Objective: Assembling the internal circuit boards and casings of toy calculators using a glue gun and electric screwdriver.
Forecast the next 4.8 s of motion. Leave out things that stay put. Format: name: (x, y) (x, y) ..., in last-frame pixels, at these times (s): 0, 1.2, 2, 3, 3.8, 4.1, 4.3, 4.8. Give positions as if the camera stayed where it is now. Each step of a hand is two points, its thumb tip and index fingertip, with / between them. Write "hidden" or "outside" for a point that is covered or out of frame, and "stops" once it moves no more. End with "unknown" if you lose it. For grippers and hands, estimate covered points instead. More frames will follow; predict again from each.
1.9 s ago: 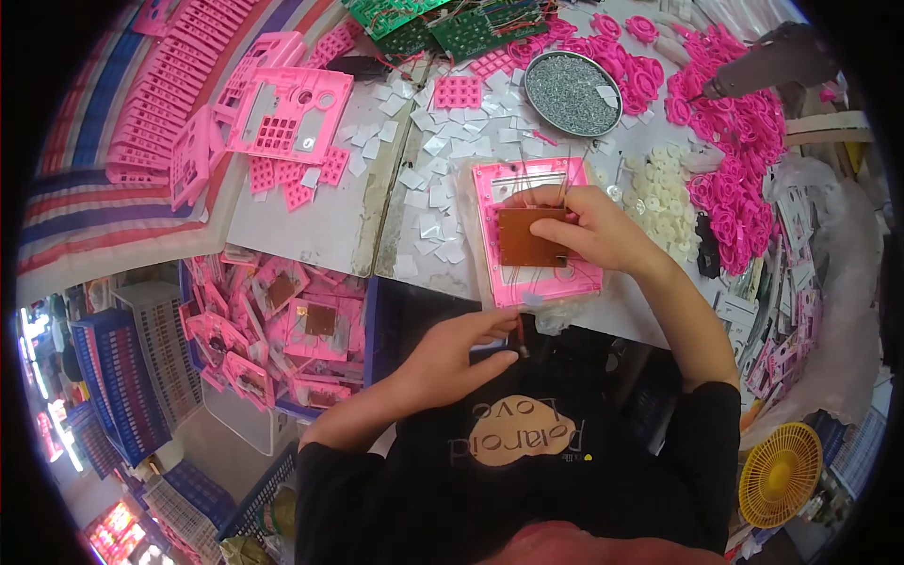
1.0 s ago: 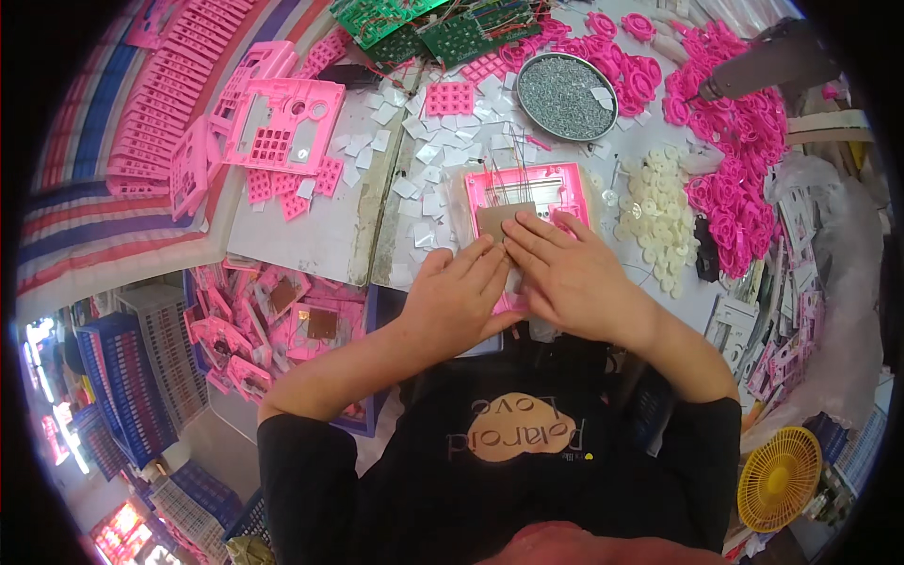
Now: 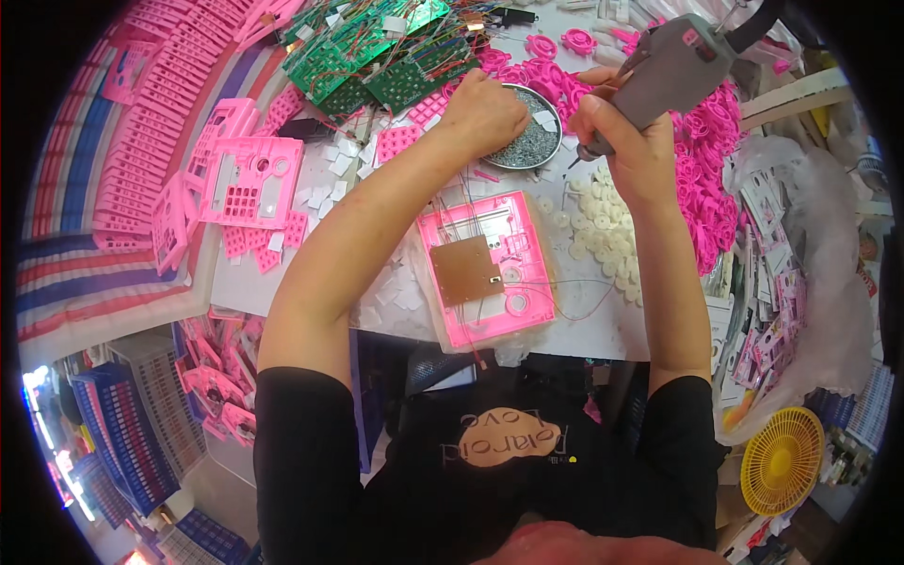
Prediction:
gray electric screwdriver: (664, 78) (641, 273) (629, 284) (588, 191) (575, 206) (599, 229) (597, 243) (606, 236)
left hand: (520, 121)/(505, 117) (480, 299)/(475, 291) (484, 305)/(475, 300) (454, 289)/(449, 286) (470, 284)/(467, 277) (468, 281)/(465, 272) (477, 286)/(476, 277) (480, 290)/(477, 285)
right hand: (583, 101)/(578, 81) (531, 313)/(537, 244) (524, 322)/(532, 254) (478, 227)/(484, 192) (469, 239)/(481, 207) (481, 254)/(492, 215) (482, 267)/(491, 224) (486, 264)/(497, 224)

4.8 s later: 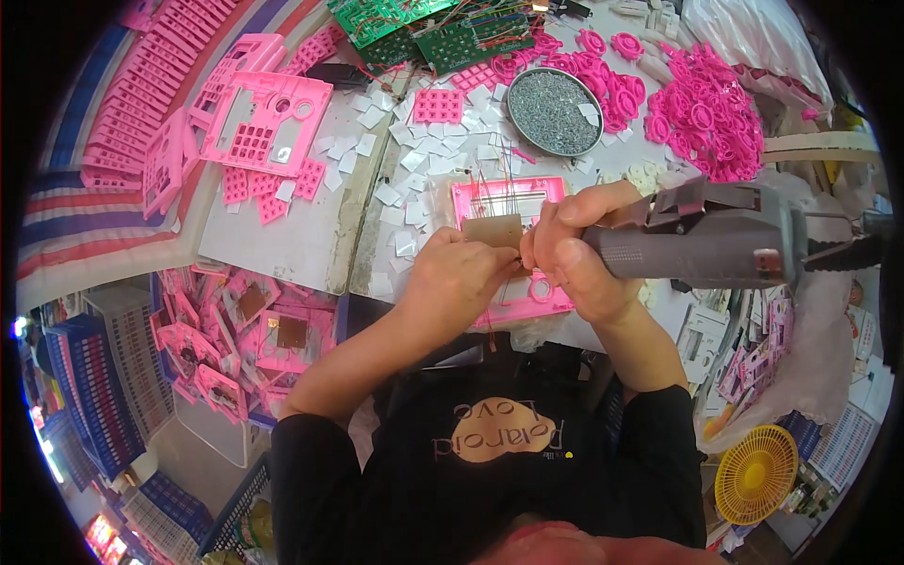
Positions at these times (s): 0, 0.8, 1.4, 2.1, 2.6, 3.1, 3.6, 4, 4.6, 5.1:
gray electric screwdriver: (695, 240) (624, 219) (695, 230) (636, 186) (592, 215) (677, 265) (617, 270) (672, 229) (710, 11) (710, 11)
small brown wired board: (493, 345) (493, 345) (493, 345) (493, 345) (493, 345) (493, 345) (493, 345) (493, 323) (492, 286) (497, 264)
left hand: (510, 269)/(509, 264) (499, 261)/(487, 263) (498, 285)/(493, 279) (423, 253)/(433, 241) (455, 261)/(444, 261) (496, 277)/(496, 265) (483, 330)/(490, 318) (456, 293)/(448, 279) (486, 296)/(487, 289) (488, 280)/(486, 270)
right hand: (555, 244)/(571, 205) (510, 216)/(523, 198) (571, 270)/(570, 221) (490, 203)/(503, 172) (454, 230)/(466, 204) (530, 277)/(540, 231) (496, 275)/(505, 256) (534, 254)/(548, 213) (545, 238)/(585, 169) (509, 264)/(504, 256)

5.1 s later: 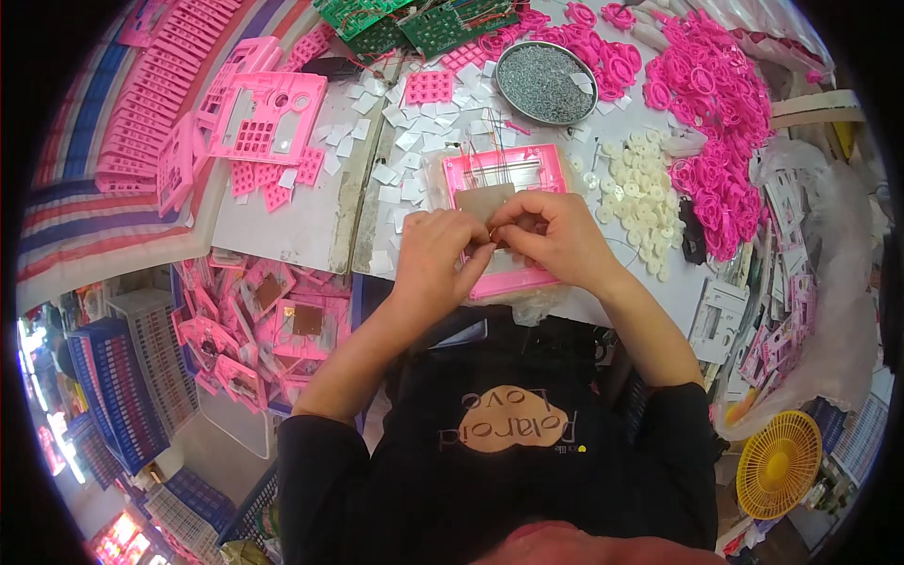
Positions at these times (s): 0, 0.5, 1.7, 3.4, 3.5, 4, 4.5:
small brown wired board: (493, 234) (501, 238) (497, 241) (494, 242) (494, 243) (492, 254) (497, 263)
right hand: (505, 234)/(500, 227) (514, 243)/(513, 238) (511, 243)/(509, 230) (509, 257)/(511, 244) (508, 258)/(510, 244) (506, 270)/(503, 256) (520, 283)/(512, 268)

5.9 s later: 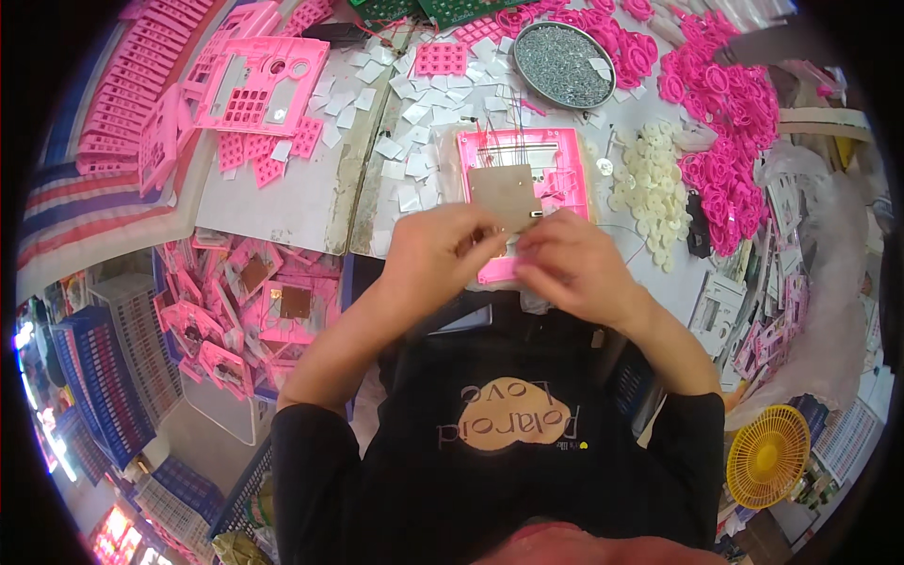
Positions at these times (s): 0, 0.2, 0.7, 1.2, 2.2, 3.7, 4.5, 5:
left hand: (496, 232)/(488, 228) (510, 253)/(509, 242) (538, 280)/(546, 268) (532, 276)/(539, 268) (521, 285)/(567, 265) (505, 157)/(505, 147) (520, 176)/(517, 170) (524, 162)/(516, 154)
right hand: (526, 275)/(519, 241) (533, 271)/(534, 243) (579, 275)/(583, 268) (576, 278)/(578, 271) (583, 289)/(580, 269) (548, 179)/(547, 172) (554, 199)/(554, 190) (546, 176)/(553, 167)

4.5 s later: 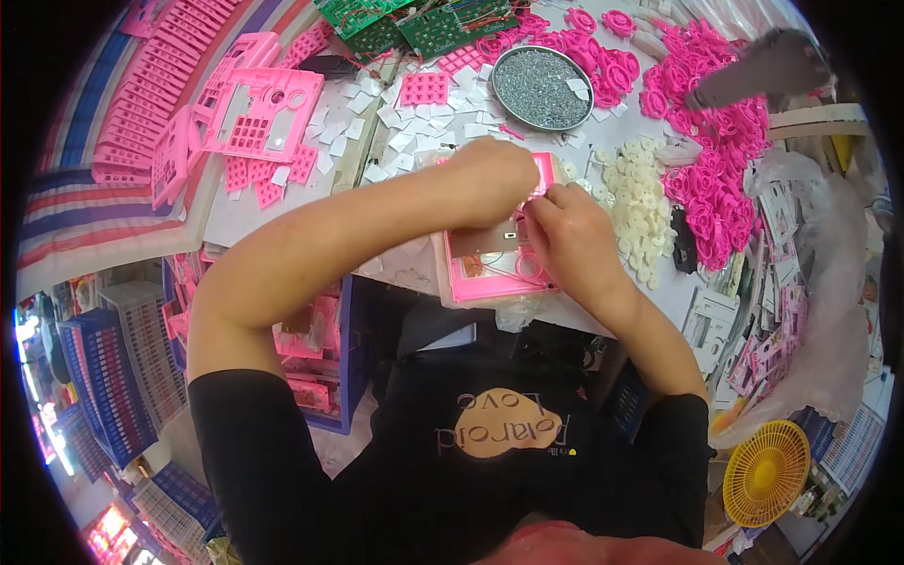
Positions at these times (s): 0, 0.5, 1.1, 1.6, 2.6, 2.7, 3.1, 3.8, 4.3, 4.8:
light gray plastic cover piece: hidden hidden hidden hidden hidden hidden hidden outside (494, 208) (473, 218)
left hand: (502, 200)/(500, 194) (506, 186)/(498, 179) (505, 187)/(501, 179) (504, 184)/(507, 174) (496, 206)/(491, 197) (492, 204)/(490, 195) (486, 214)/(490, 204) (467, 205)/(467, 198) (471, 208)/(471, 199) (467, 224)/(472, 211)
right hand: (533, 222)/(532, 213) (525, 200)/(532, 191) (528, 226)/(519, 212) (527, 219)/(517, 191) (513, 202)/(518, 191) (516, 206)/(518, 190) (522, 230)/(500, 197) (636, 14)/(642, 2) (536, 226)/(545, 197) (510, 238)/(498, 214)

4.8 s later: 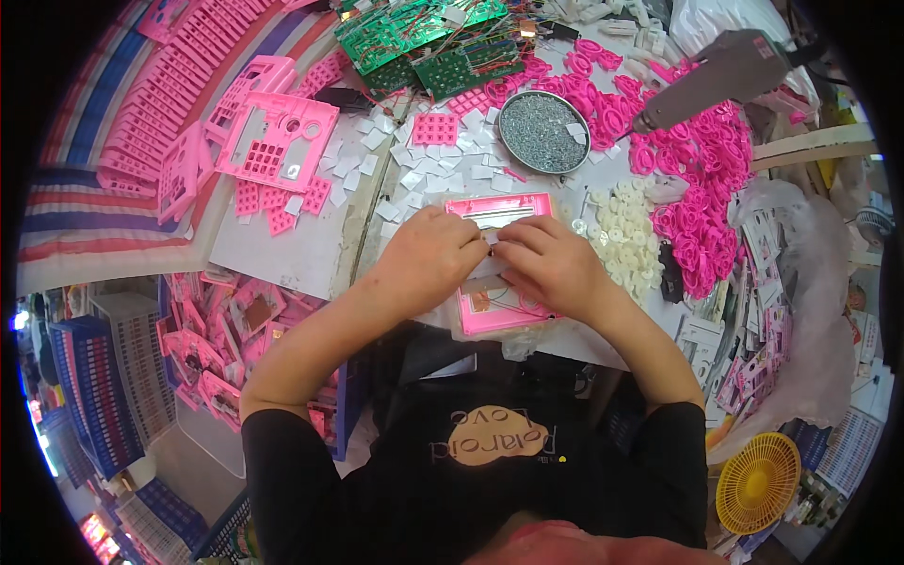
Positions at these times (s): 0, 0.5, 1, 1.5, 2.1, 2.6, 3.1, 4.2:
gray electric screwdriver: (713, 79) (713, 79) (713, 79) (713, 79) (709, 97) (738, 241) (704, 294) (644, 294)
light gray plastic cover piece: (490, 257) (501, 250) (495, 270) (499, 265) (523, 248) (523, 248) (523, 248) (473, 249)
left hand: (474, 259)/(479, 247) (477, 244)/(461, 242) (471, 243)/(466, 237) (475, 237)/(469, 233) (538, 129)/(530, 131) (529, 219)/(523, 218) (509, 286)/(504, 270) (487, 283)/(481, 247)
right hand: (514, 273)/(504, 251) (493, 285)/(502, 273) (491, 288)/(493, 267) (511, 272)/(508, 245) (644, 107)/(635, 74) (666, 240)/(668, 186) (594, 301)/(591, 248) (518, 286)/(525, 237)

